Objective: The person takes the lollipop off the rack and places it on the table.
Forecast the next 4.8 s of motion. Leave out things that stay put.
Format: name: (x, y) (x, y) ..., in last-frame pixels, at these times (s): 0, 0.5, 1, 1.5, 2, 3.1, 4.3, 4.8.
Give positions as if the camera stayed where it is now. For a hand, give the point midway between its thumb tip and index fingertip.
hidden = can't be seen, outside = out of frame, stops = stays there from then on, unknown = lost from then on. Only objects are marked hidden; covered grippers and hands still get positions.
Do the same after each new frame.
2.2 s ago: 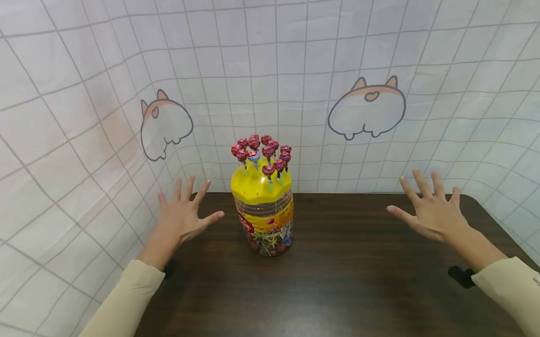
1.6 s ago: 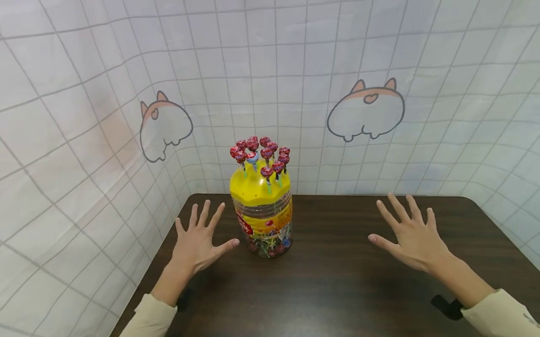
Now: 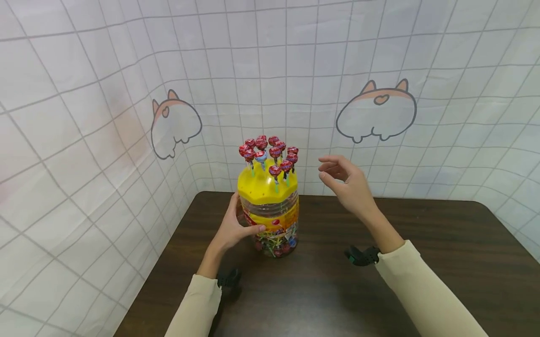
red lollipop with green stick: (293, 151) (293, 151) (293, 151) (294, 146) (315, 151) (337, 190) (336, 213) (334, 219)
right hand: (317, 167) (299, 155) (292, 154) (293, 148) (311, 150) (332, 188) (332, 209) (330, 216)

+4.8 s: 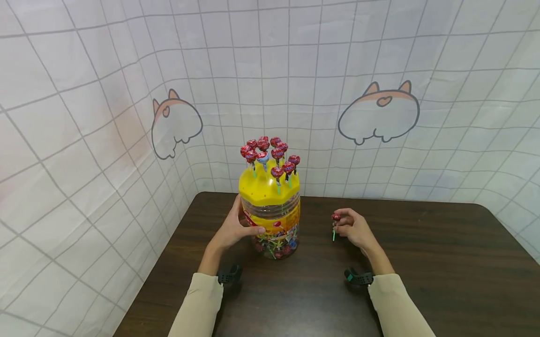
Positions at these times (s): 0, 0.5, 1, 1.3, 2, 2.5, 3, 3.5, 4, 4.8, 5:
red lollipop with yellow stick: (294, 161) (294, 161) (294, 161) (294, 161) (294, 161) (294, 161) (294, 161) (294, 161) (294, 161) (307, 147) (320, 147)
right hand: (331, 219) (331, 220) (329, 221) (327, 221) (325, 219) (325, 222) (324, 222) (324, 219) (316, 181) (301, 149) (313, 147)

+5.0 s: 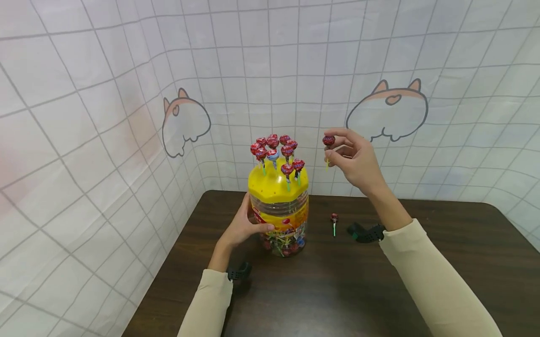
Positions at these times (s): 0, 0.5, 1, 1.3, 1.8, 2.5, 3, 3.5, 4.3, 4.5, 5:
red lollipop with yellow stick: (328, 144) (342, 161) (345, 182) (345, 192) (347, 208) (343, 216) stops
right hand: (322, 145) (334, 160) (338, 181) (339, 192) (341, 207) (338, 215) (338, 215) (337, 215) (335, 191) (325, 178) (303, 168)

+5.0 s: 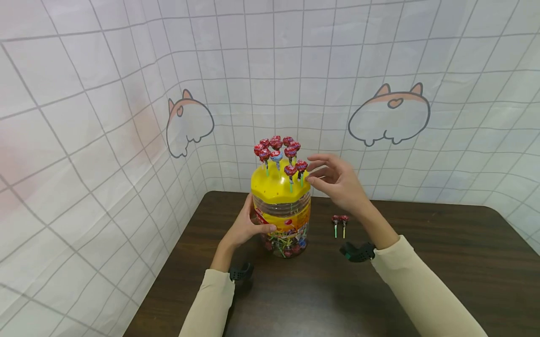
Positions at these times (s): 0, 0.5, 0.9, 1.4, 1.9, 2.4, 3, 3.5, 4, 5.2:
red lollipop with green stick: (301, 168) (301, 169) (303, 163) (316, 162) (333, 170) (342, 186) (350, 198) (354, 205) (356, 213) (354, 217)
right hand: (306, 170) (298, 167) (300, 162) (312, 160) (327, 168) (337, 182) (344, 193) (347, 201) (349, 209) (347, 213)

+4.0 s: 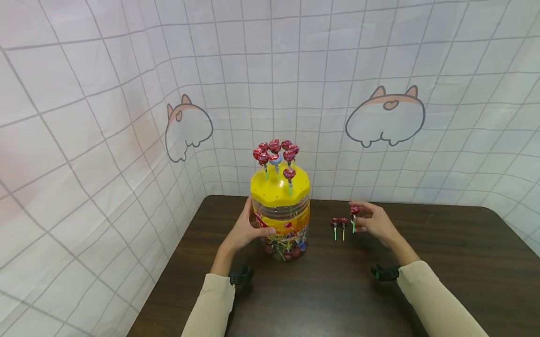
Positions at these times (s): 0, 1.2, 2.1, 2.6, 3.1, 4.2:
red lollipop with green stick: (354, 214) (353, 219) (352, 222) (353, 223) stops
right hand: (348, 210) (346, 215) (346, 219) (347, 216) (335, 183) (290, 175)

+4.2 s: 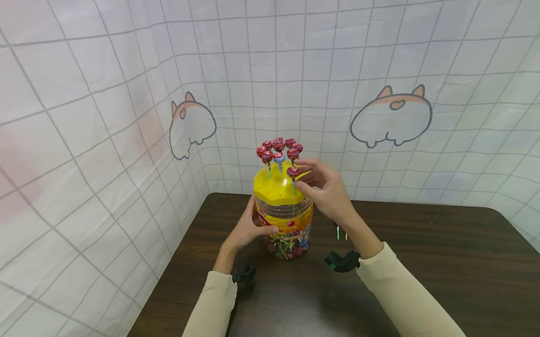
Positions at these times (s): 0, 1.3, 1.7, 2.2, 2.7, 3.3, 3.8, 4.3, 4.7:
red lollipop with green stick: (293, 175) (322, 172) (345, 181) (363, 186) (367, 190) (367, 198) (369, 210) (369, 219) (369, 220)
right hand: (294, 174) (318, 171) (339, 180) (355, 183) (359, 186) (360, 196) (362, 208) (362, 216) (362, 216)

